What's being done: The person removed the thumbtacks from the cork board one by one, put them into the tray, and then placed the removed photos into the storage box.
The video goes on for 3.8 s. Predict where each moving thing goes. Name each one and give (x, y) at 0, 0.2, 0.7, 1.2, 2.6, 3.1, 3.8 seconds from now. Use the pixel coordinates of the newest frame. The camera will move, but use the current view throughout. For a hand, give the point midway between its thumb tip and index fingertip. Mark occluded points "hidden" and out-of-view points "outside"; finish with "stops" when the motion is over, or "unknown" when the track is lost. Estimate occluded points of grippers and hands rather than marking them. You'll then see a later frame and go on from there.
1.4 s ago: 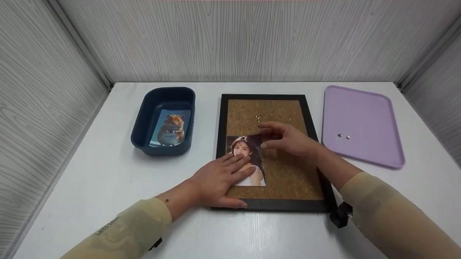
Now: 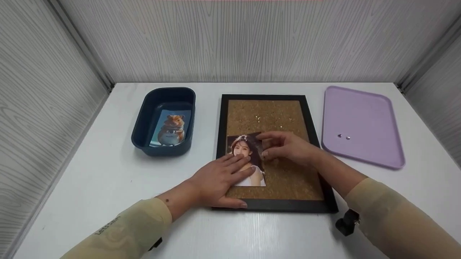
portrait photo of a woman: (246, 160) (246, 160) (246, 160) (246, 160) (248, 156) (252, 152) hidden

